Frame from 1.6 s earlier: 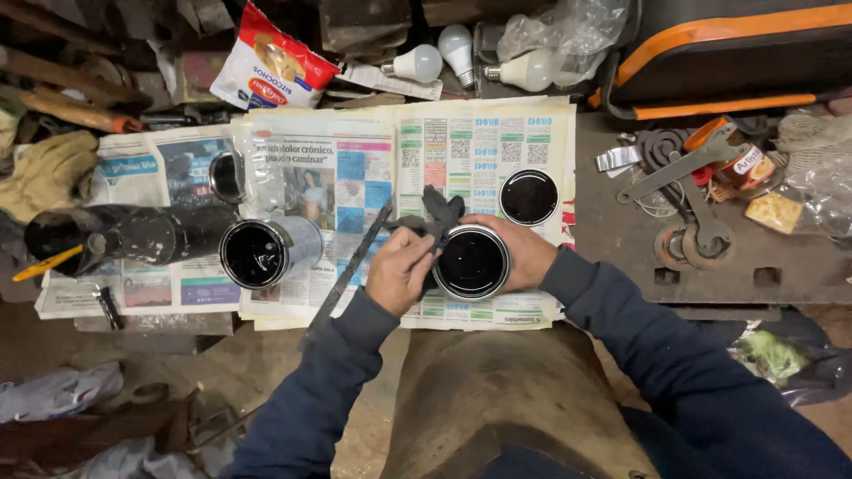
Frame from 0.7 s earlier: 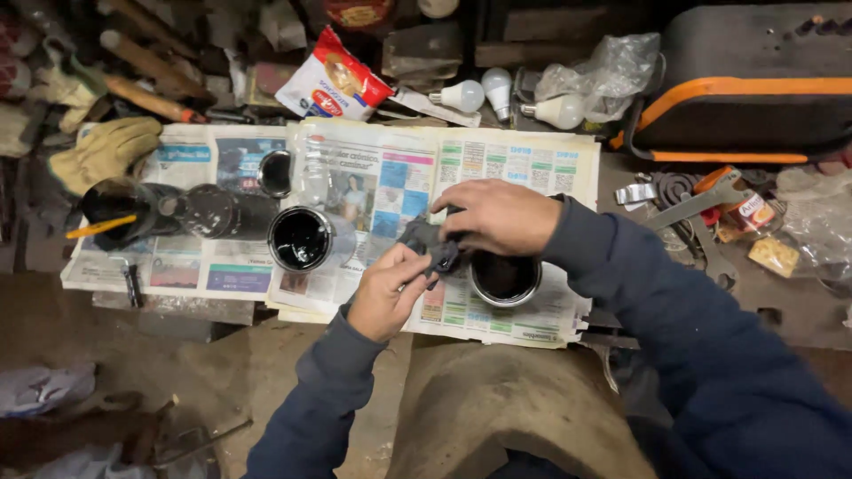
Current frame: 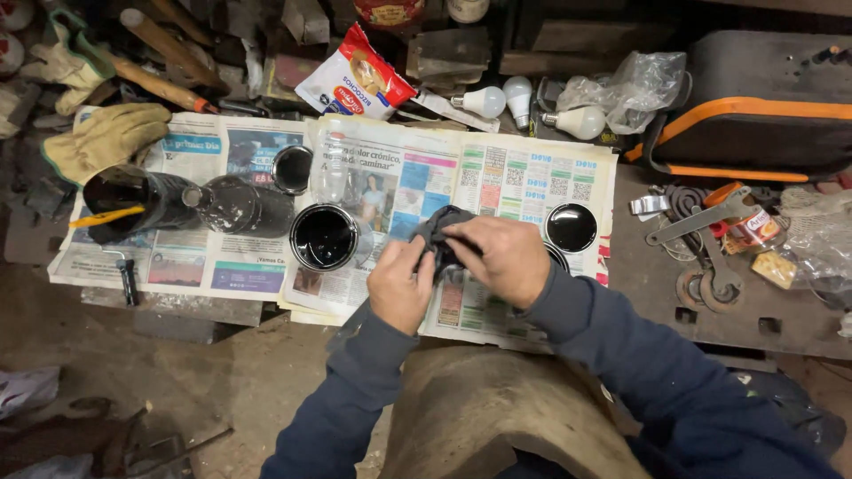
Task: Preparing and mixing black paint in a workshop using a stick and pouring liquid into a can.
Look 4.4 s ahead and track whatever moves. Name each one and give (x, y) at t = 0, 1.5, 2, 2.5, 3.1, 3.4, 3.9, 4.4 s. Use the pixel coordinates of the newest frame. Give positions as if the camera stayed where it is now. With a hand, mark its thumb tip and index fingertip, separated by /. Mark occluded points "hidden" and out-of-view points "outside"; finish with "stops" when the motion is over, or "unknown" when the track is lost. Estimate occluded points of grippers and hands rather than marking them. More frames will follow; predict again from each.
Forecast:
dark gray rag: (443, 236) (476, 248) (488, 239) (515, 233) (516, 226) (514, 231) (486, 261) (484, 262)
left hand: (429, 253)/(422, 237) (497, 284)/(490, 266) (508, 261)/(506, 250) (523, 246)/(523, 235) (523, 249)/(521, 236) (523, 245)/(520, 237) (501, 284)/(487, 282) (498, 288)/(483, 284)
right hand: (451, 246)/(448, 233) (538, 324)/(582, 250) (517, 306)/(547, 241) (517, 304)/(550, 240) (516, 304)/(556, 243) (514, 305)/(550, 243) (517, 304)/(549, 242) (524, 309)/(537, 243)

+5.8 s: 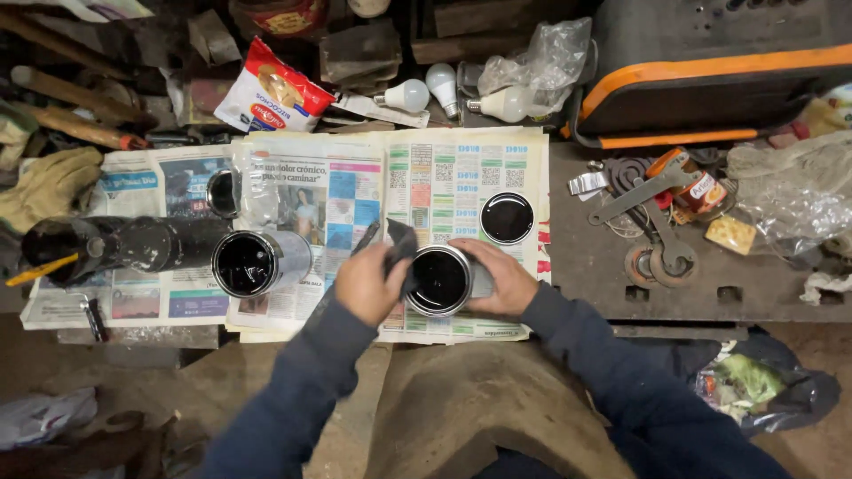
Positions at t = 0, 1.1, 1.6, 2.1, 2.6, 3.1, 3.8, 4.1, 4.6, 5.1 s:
dark gray rag: (399, 247) (417, 247) (400, 241) (382, 284) (371, 283) (368, 303) (356, 335) (367, 351) (360, 364) (351, 361)
left hand: (410, 264)/(399, 258) (418, 253)/(415, 238) (408, 263)/(399, 255) (383, 313)/(372, 311) (346, 325)/(338, 323) (317, 354)/(324, 344) (327, 334)/(321, 302) (358, 351)/(360, 336) (348, 362)/(358, 338) (343, 368)/(345, 343)
right hand: (463, 305)/(454, 240) (439, 320)/(432, 246) (448, 318)/(423, 250) (445, 323)/(440, 253) (468, 307)/(497, 263) (400, 327)/(393, 295) (375, 352)/(378, 330) (378, 368)/(383, 342) (379, 367)/(382, 345) (367, 353)/(366, 321)

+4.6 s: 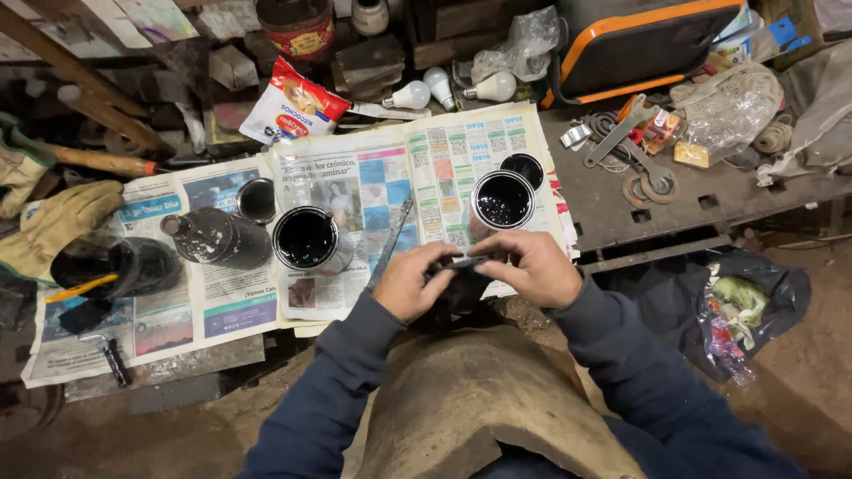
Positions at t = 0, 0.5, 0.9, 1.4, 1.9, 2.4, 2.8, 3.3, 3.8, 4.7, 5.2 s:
dark gray rag: (462, 273) (454, 271) (440, 271) (438, 277) (441, 263) (436, 268) (432, 263) (434, 263) (460, 236) (457, 231) (465, 225)
left hand: (450, 275)/(454, 252) (453, 272)/(446, 254) (432, 268)/(431, 257) (439, 292)/(443, 255) (437, 257)/(430, 244) (437, 267)/(441, 254) (436, 259)/(435, 248) (455, 263)/(452, 254) (478, 226)/(467, 225) (482, 217)/(468, 224) (485, 212)/(476, 217)
right hand: (483, 267)/(480, 248) (469, 257)/(456, 239) (458, 283)/(461, 268) (463, 286)/(459, 274) (461, 257)/(466, 251) (448, 258)/(457, 236) (449, 260)/(450, 249) (468, 266)/(470, 257) (520, 240)/(530, 169) (509, 246)/(508, 174) (512, 246)/(508, 175)

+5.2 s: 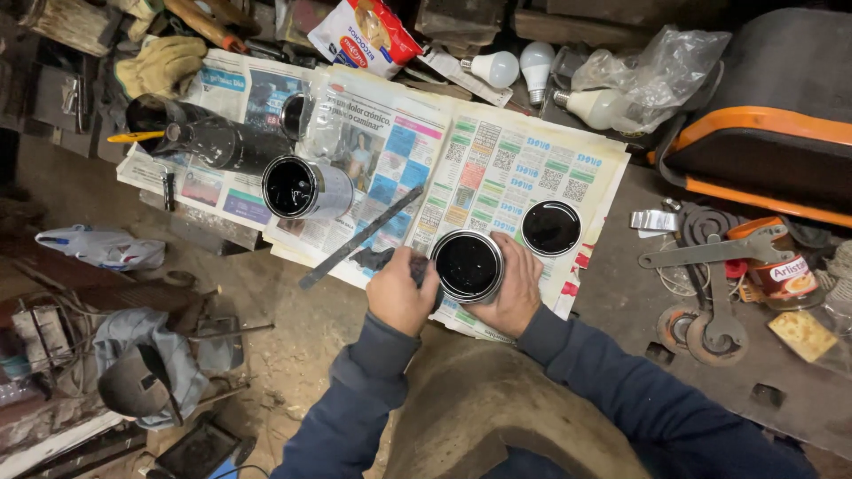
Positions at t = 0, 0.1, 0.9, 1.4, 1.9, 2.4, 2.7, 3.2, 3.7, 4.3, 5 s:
dark gray rag: (406, 265) (407, 266) (402, 270) (411, 271) (397, 267) (399, 261) (408, 255) (415, 249) (424, 242) (430, 246) (448, 236)
left hand: (434, 264)/(425, 262) (436, 264)/(427, 264) (432, 273)/(423, 267) (437, 262)/(423, 264) (429, 271)/(423, 264) (429, 259)/(430, 252) (434, 252)/(437, 244) (439, 244)/(437, 236) (443, 241)/(442, 234) (443, 249)/(448, 239) (449, 243)/(454, 234)
right hand: (462, 301)/(498, 234) (461, 301)/(498, 234) (460, 306)/(489, 230) (464, 302)/(491, 232) (462, 300)/(489, 232) (462, 302)/(488, 230) (459, 306)/(485, 233) (458, 299)/(485, 230) (457, 303)/(485, 234) (469, 306)/(476, 232) (445, 298)/(472, 234)

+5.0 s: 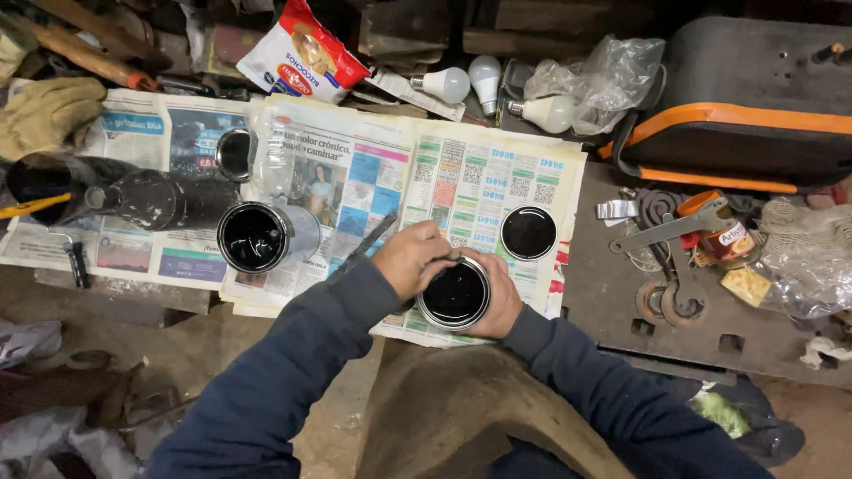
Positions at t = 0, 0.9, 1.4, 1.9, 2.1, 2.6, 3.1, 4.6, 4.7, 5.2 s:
dark gray rag: (445, 258) (396, 286) (410, 294) (399, 294) (404, 281) (409, 284) stops
left hand: (446, 266)/(450, 256) (417, 288)/(416, 280) (420, 292)/(422, 284) (417, 287)/(414, 279) (415, 284)/(413, 277) (417, 289)/(420, 279) (422, 285)/(422, 277) (410, 284)/(408, 276) (408, 285)/(406, 277) (412, 284)/(417, 276)
right hand: (446, 321)/(464, 252) (447, 328)/(457, 259) (442, 331)/(461, 260) (464, 325)/(457, 256) (440, 320)/(455, 256) (440, 325)/(458, 258) (457, 331)/(441, 257) (436, 322)/(450, 252) stops

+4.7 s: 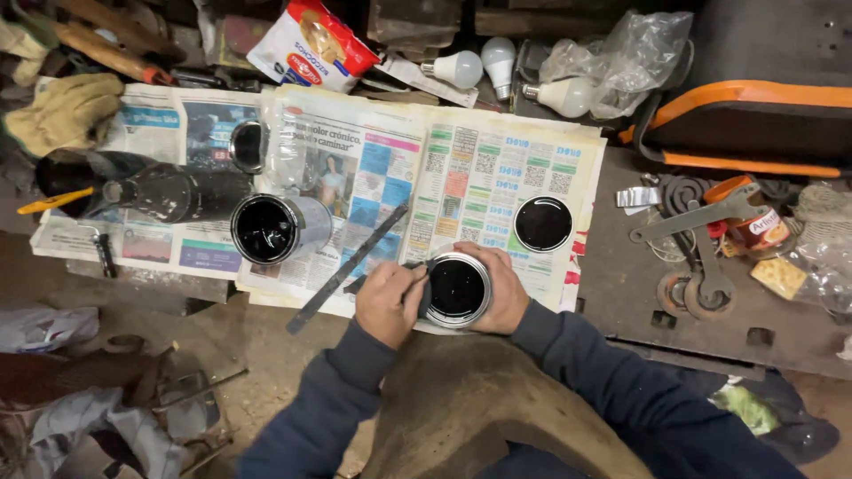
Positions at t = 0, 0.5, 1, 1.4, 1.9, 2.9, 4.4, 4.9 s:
dark gray rag: (415, 281) (422, 281) (427, 267) (407, 281) (423, 278) (446, 253) (427, 248) (414, 277)
left hand: (421, 278)/(418, 271) (425, 278)/(429, 269) (425, 281)/(440, 260) (425, 287)/(430, 265) (423, 273)/(421, 265) (437, 274)/(451, 255) (415, 272)/(432, 251) (417, 270)/(416, 263)
right hand: (451, 318)/(466, 248) (451, 320)/(467, 246) (454, 322)/(464, 248) (479, 327)/(458, 249) (448, 317)/(479, 244) (454, 324)/(473, 248) (448, 316)/(457, 239) (449, 310)/(465, 229)

